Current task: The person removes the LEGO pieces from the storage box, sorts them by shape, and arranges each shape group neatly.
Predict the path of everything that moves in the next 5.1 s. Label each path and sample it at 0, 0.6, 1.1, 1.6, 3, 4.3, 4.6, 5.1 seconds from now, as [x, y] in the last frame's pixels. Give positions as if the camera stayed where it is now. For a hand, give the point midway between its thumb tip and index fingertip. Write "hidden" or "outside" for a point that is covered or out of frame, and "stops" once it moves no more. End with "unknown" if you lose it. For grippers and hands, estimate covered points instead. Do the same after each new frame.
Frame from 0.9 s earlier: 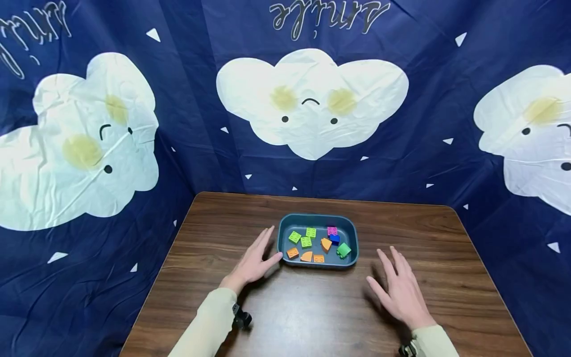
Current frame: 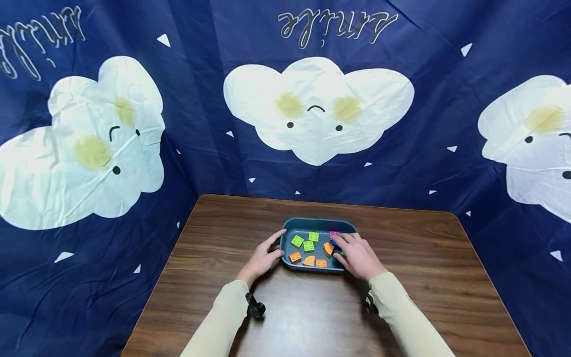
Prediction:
orange curved LEGO brick: [328, 248] [325, 250] [328, 248] [330, 246] [318, 273] [288, 285] stops
right hand: [324, 247] [316, 256] [315, 245] [321, 247] [309, 274] [279, 286] stops

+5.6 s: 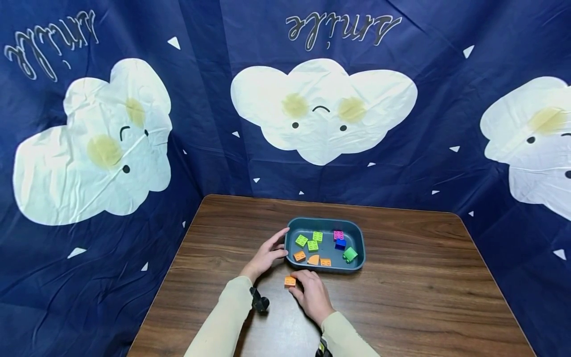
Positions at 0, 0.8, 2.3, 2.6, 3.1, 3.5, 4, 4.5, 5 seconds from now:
orange curved LEGO brick: [313, 260] [313, 260] [313, 260] [314, 258] [314, 249] [310, 248] [314, 265] [311, 286] [307, 286]

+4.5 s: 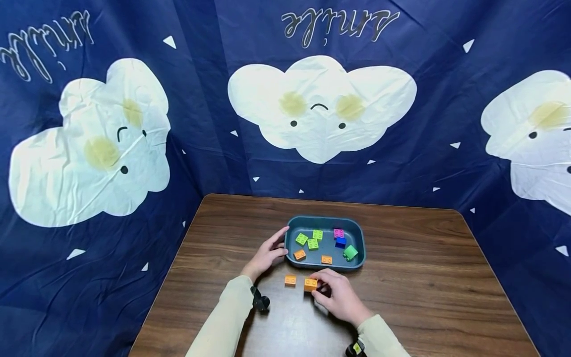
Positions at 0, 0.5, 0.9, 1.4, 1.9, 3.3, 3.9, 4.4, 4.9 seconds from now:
right hand: [303, 287] [298, 288] [299, 285] [300, 286] [300, 285] [313, 285] [323, 255] [317, 257] [319, 260]

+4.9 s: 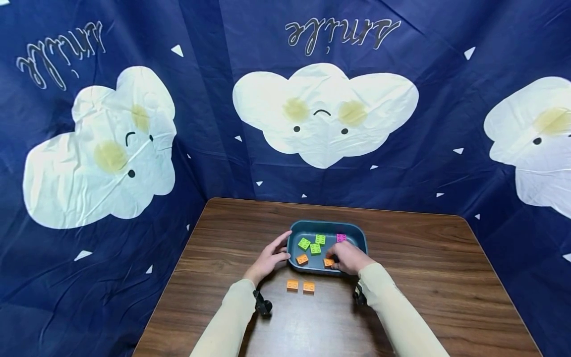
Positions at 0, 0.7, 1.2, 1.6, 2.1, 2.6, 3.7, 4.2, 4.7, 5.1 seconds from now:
orange curved LEGO brick: [329, 263] [329, 250] [330, 252] [328, 266] [331, 288] [329, 293] [327, 289] stops
right hand: [322, 265] [323, 252] [322, 252] [321, 267] [322, 288] [322, 293] stops

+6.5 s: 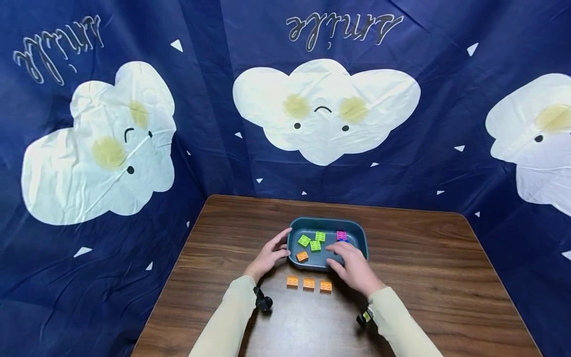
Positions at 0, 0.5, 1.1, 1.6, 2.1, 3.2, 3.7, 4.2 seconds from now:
orange curved LEGO brick: [302, 256] [302, 256] [306, 258] [309, 252] [329, 261] [345, 288] stops
right hand: [318, 257] [296, 255] [298, 262] [300, 253] [320, 262] [337, 291] stops

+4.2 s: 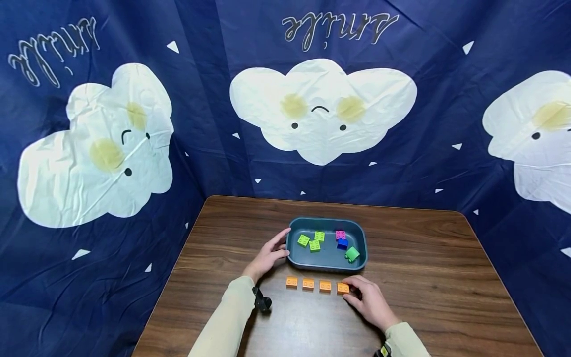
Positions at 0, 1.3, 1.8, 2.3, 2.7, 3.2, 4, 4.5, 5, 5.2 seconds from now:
dark green LEGO brick: [352, 255] [352, 255] [352, 255] hidden hidden hidden hidden [339, 251] stops
right hand: [335, 291] [341, 292] [349, 259] [339, 253] [341, 251] [341, 251] [342, 251] [330, 251] [325, 252] [325, 255]

